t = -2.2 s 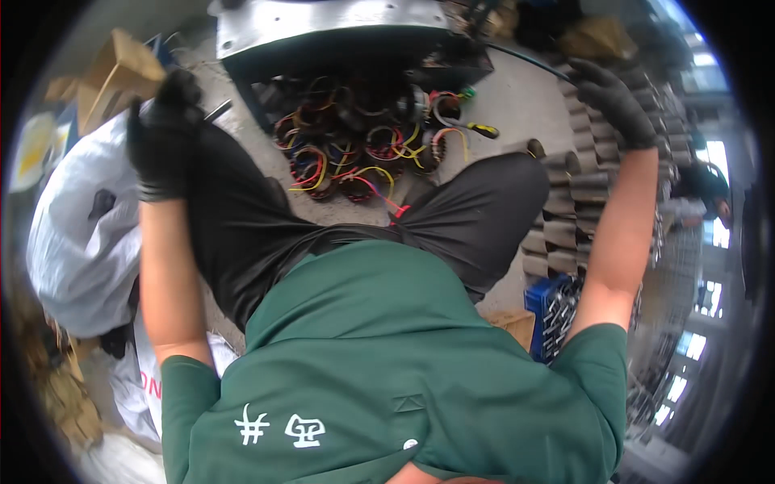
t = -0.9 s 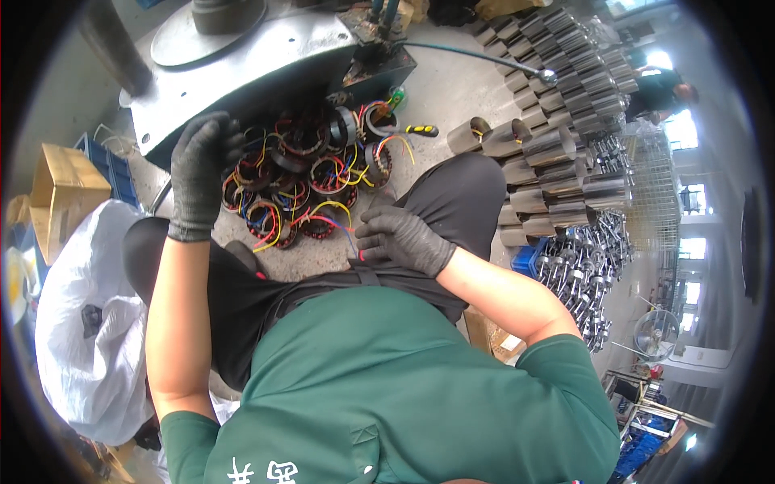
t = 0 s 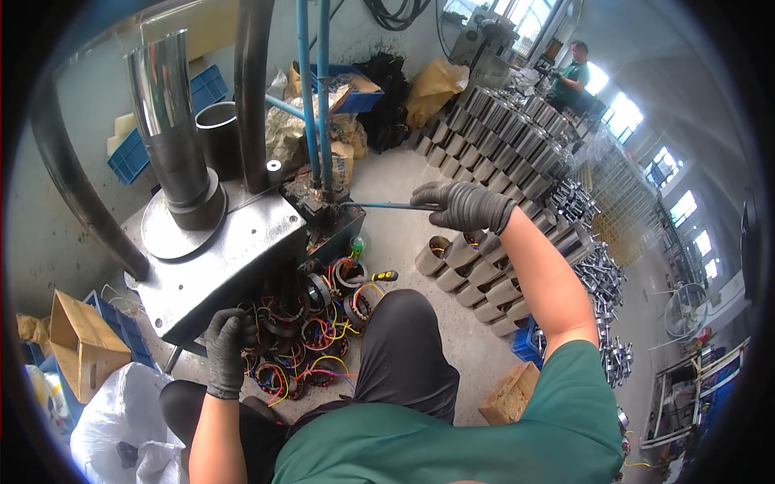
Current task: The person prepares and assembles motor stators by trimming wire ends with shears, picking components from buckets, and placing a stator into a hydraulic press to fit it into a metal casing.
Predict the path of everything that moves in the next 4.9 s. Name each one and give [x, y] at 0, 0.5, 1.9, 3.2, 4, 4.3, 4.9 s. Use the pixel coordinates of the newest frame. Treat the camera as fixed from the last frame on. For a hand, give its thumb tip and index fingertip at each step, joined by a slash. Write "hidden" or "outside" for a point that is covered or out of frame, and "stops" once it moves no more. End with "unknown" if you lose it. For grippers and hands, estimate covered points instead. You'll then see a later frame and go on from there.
blue press lever with ball knob: [390, 206] [384, 213] [380, 230] [383, 227] [379, 214] [382, 227] [380, 229]
left hand: [236, 318]/[241, 314] [248, 321]/[251, 316] [258, 328]/[260, 323] [256, 328]/[259, 325] [262, 327]/[263, 322] [259, 325]/[262, 321] [254, 325]/[257, 321]
right hand: [435, 218]/[416, 204] [435, 249]/[423, 246] [431, 275]/[435, 269] [441, 266]/[432, 263] [439, 221]/[426, 212] [443, 266]/[435, 266] [436, 271]/[437, 271]

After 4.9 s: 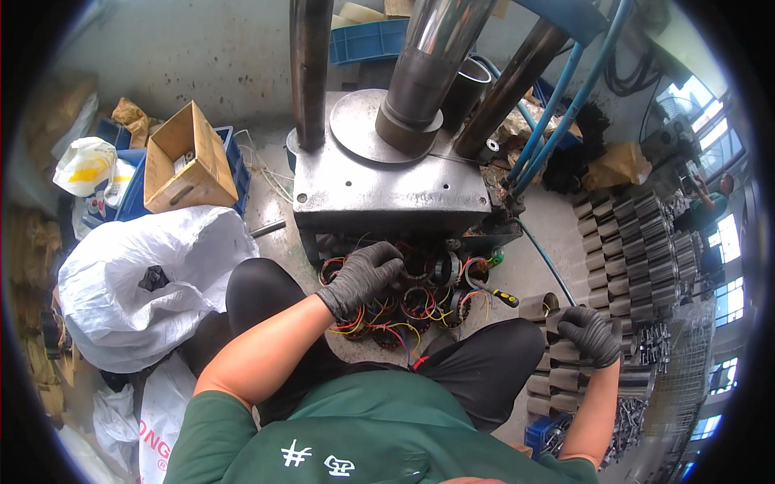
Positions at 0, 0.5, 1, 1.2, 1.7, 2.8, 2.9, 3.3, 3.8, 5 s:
right hand: [563, 327]/[562, 327] [565, 324]/[564, 328] [565, 323]/[564, 326] [565, 323]/[565, 327] [568, 321]/[569, 323] [581, 309]/[572, 304] stops

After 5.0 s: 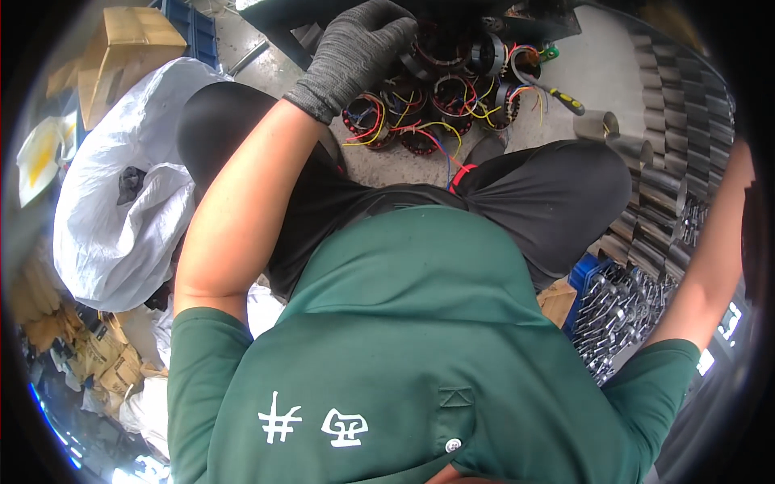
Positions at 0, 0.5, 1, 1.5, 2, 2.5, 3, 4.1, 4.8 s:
blue press lever with ball knob: hidden hidden hidden [653, 22] [652, 25] [634, 55] [621, 44] stops
shiny steel motor casing: hidden hidden hidden hidden hidden hidden hidden [466, 7] [528, 50]
left hand: [414, 27]/[416, 28] [411, 37]/[405, 28] [422, 75]/[428, 63] [445, 88]/[444, 71] outside outside outside outside outside

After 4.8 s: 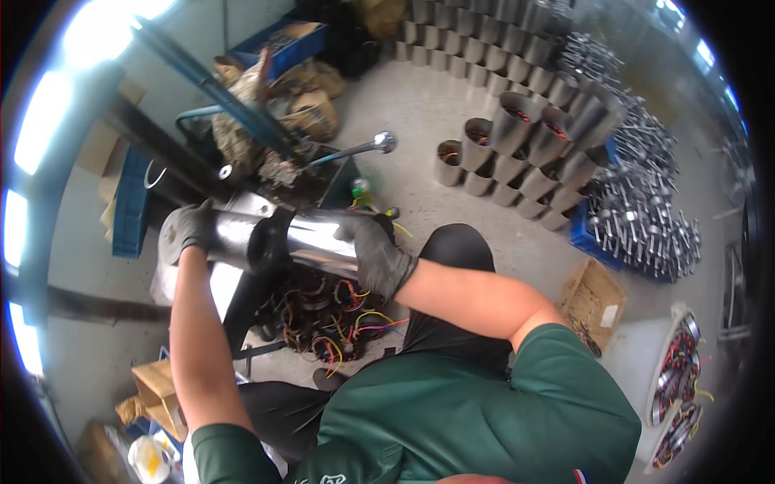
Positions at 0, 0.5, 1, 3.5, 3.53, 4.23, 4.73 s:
shiny steel motor casing: [329, 242] [536, 102] [552, 104] hidden hidden hidden hidden
dark steel cylindrical mandrel: [240, 240] [245, 239] [245, 241] [165, 207] [163, 213] [159, 233] [160, 234]
copper-wound stator with colored wires: [355, 291] [355, 291] [355, 291] [355, 291] [355, 291] [361, 284] [328, 302]
left hand: [211, 201]/[204, 208] [212, 197]/[206, 205] [212, 197]/[205, 206] [172, 262]/[184, 256] [169, 266]/[180, 259] [163, 278]/[169, 272] [185, 278]/[189, 270]
right hand: [334, 227]/[318, 221] [520, 85]/[512, 92] [539, 80]/[546, 77] [127, 188]/[120, 195] [123, 191]/[118, 193] [369, 303]/[351, 297] [305, 293]/[307, 289]

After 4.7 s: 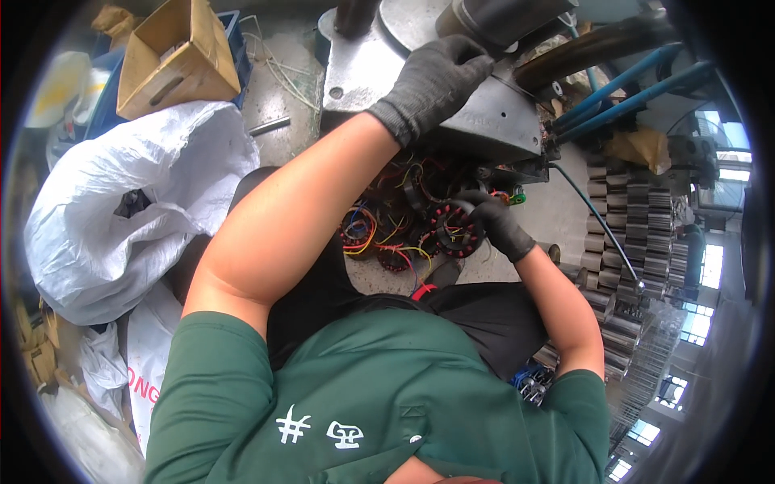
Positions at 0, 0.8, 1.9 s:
copper-wound stator with colored wires: [454, 229] [558, 166] [561, 161]
left hand: [489, 65]/[481, 61] [518, 202]/[511, 124] [502, 191]/[504, 110]
right hand: [468, 207]/[456, 199] [577, 163]/[552, 141] [589, 162]/[548, 133]

